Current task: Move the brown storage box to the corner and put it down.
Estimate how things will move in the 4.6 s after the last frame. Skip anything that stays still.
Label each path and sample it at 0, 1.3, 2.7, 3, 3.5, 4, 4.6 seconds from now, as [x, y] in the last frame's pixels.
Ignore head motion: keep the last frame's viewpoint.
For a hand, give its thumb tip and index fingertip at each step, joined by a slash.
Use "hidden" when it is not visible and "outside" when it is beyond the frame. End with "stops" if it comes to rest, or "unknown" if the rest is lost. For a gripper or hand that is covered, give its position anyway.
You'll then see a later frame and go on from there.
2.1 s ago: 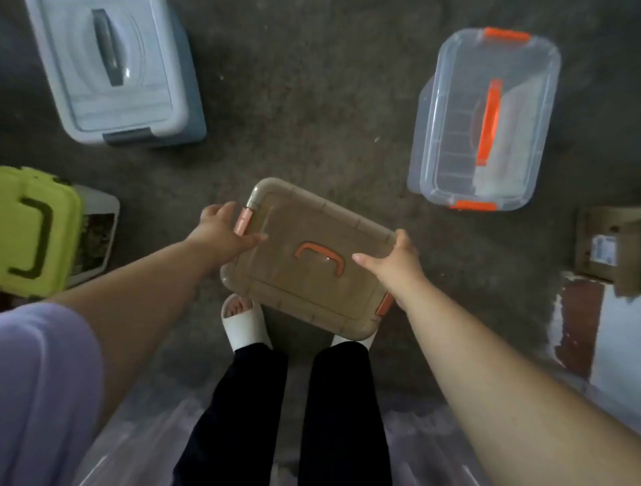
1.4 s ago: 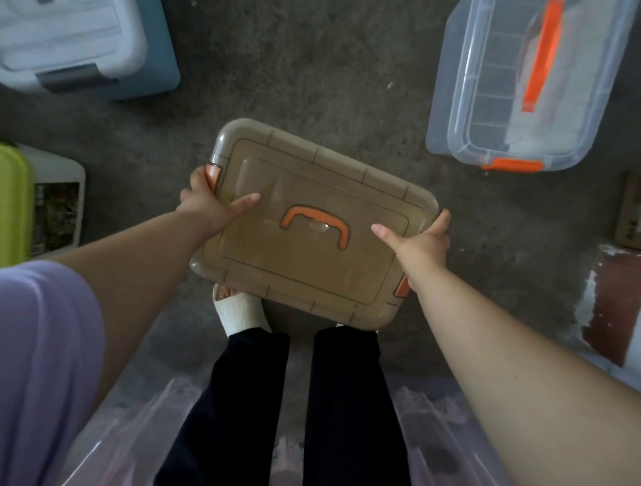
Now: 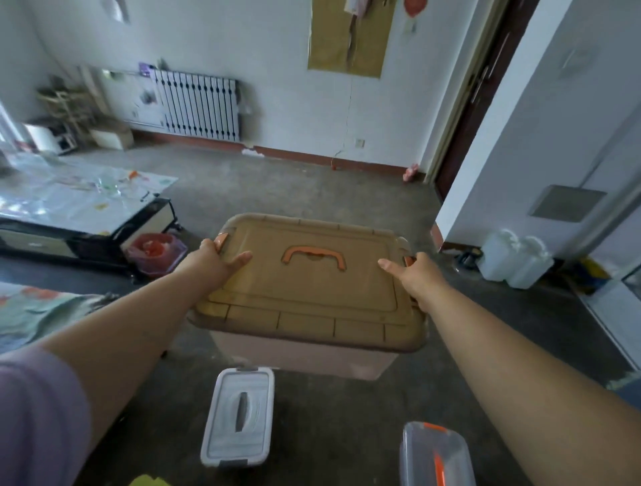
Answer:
brown-lidded storage box with orange handle: [311, 286] [271, 101] [182, 63] [168, 56] [131, 56] [100, 51] [65, 47]
left hand: [252, 254]/[217, 248] [235, 88]/[215, 102] [160, 57]/[153, 67] [146, 52]/[142, 61] [110, 53]/[106, 61] [77, 45]/[73, 52] [43, 41]/[38, 48]
right hand: [377, 257]/[410, 256] [296, 84]/[305, 89] [195, 54]/[201, 57] [178, 47]/[182, 49] [143, 49]/[148, 52] [113, 43]/[120, 47] [80, 40]/[89, 44]

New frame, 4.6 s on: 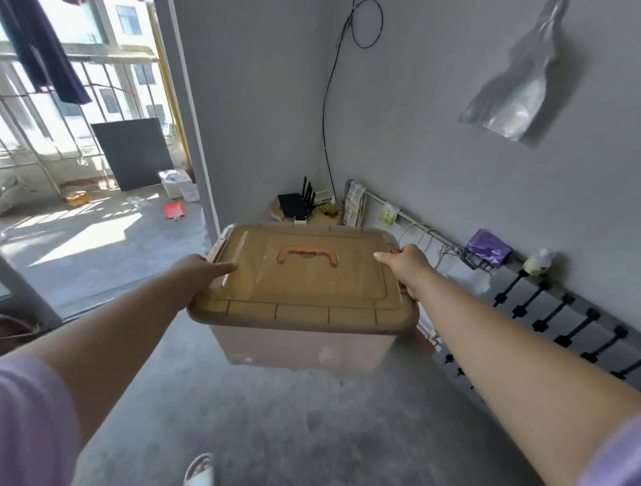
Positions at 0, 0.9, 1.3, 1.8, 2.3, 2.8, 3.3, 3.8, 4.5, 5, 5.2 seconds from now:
brown-lidded storage box with orange handle: [304, 287] [349, 229] [365, 242] [357, 295] [356, 313] [356, 308] [353, 304] [354, 305] [345, 309] stops
left hand: [241, 265]/[222, 277] [302, 159]/[293, 161] [325, 167]/[316, 169] [330, 213]/[327, 212] [328, 242]/[328, 239] [326, 252]/[328, 245] [322, 251]/[322, 242] [322, 251]/[322, 242] [337, 232]/[335, 226] [353, 198]/[366, 190] [355, 195]/[375, 188]
right hand: [373, 250]/[393, 252] [376, 175]/[393, 184] [379, 187]/[396, 197] [364, 241]/[379, 255] [361, 268]/[375, 276] [358, 281]/[370, 283] [356, 277]/[375, 283] [356, 277]/[375, 284] [352, 243]/[368, 251] [362, 199]/[389, 204] [363, 197]/[394, 204]

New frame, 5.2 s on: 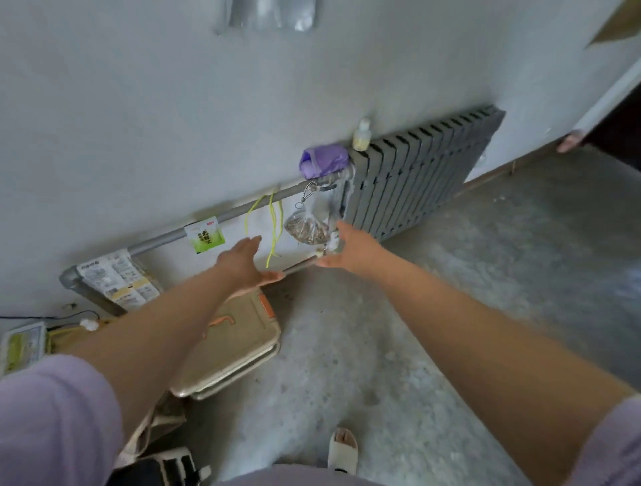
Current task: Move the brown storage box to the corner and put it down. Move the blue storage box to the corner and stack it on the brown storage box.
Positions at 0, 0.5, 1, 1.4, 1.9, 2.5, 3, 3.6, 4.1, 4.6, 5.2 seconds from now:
left hand: [282, 273]/[258, 234] [481, 303]/[455, 258] outside/[639, 297] outside outside outside outside outside outside outside outside
right hand: [315, 262]/[334, 221] [525, 315]/[552, 297] outside outside outside outside outside outside outside outside outside

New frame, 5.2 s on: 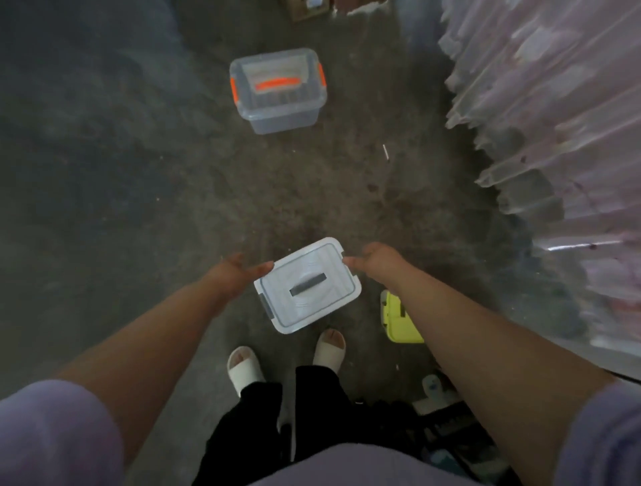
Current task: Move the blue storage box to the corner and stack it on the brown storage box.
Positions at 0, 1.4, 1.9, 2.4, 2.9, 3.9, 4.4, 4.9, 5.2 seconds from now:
blue storage box with white lid: [307, 285] [304, 283] [251, 269] [98, 307] outside outside hidden hidden hidden
left hand: [273, 265]/[252, 256] [273, 290]/[253, 293] [200, 281]/[176, 290] outside outside unknown
right hand: [340, 257]/[360, 255] [321, 263]/[344, 252] [278, 242]/[304, 219] [107, 263]/[138, 217] outside unknown

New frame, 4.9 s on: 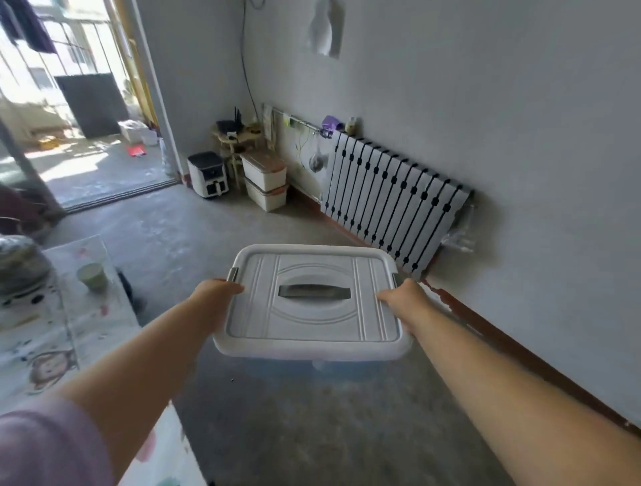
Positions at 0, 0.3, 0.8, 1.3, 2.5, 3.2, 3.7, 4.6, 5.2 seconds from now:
blue storage box with white lid: [314, 304] [282, 265] [248, 205] [232, 166] [253, 146] [274, 161] [278, 178] [274, 179] [269, 180]
left hand: [244, 291]/[242, 288] [221, 232]/[220, 234] [189, 151]/[187, 155] [189, 113]/[188, 117] [211, 93]/[214, 95] [238, 106]/[243, 109] [244, 127]/[249, 130] [244, 127]/[247, 127] [250, 105]/[254, 109]
right hand: [375, 293]/[390, 287] [327, 223]/[332, 221] [272, 151]/[276, 152] [253, 113]/[257, 116] [254, 98]/[261, 102] [262, 112]/[267, 119] [267, 130]/[272, 137] [262, 133]/[271, 137] [258, 114]/[262, 120]

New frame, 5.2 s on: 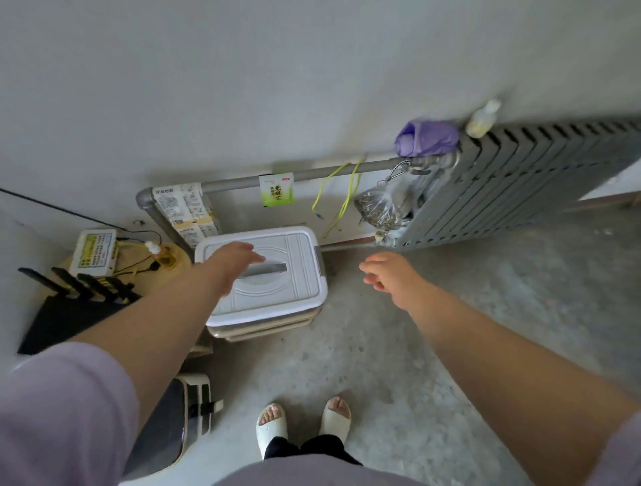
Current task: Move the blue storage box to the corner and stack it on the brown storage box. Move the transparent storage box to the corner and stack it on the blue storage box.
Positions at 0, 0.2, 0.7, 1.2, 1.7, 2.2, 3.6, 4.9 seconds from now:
left hand: [263, 258]/[255, 247] [320, 258]/[314, 243] [576, 295]/[539, 280] outside outside outside outside outside
right hand: [361, 269]/[366, 267] [413, 278]/[413, 279] outside outside outside outside outside unknown

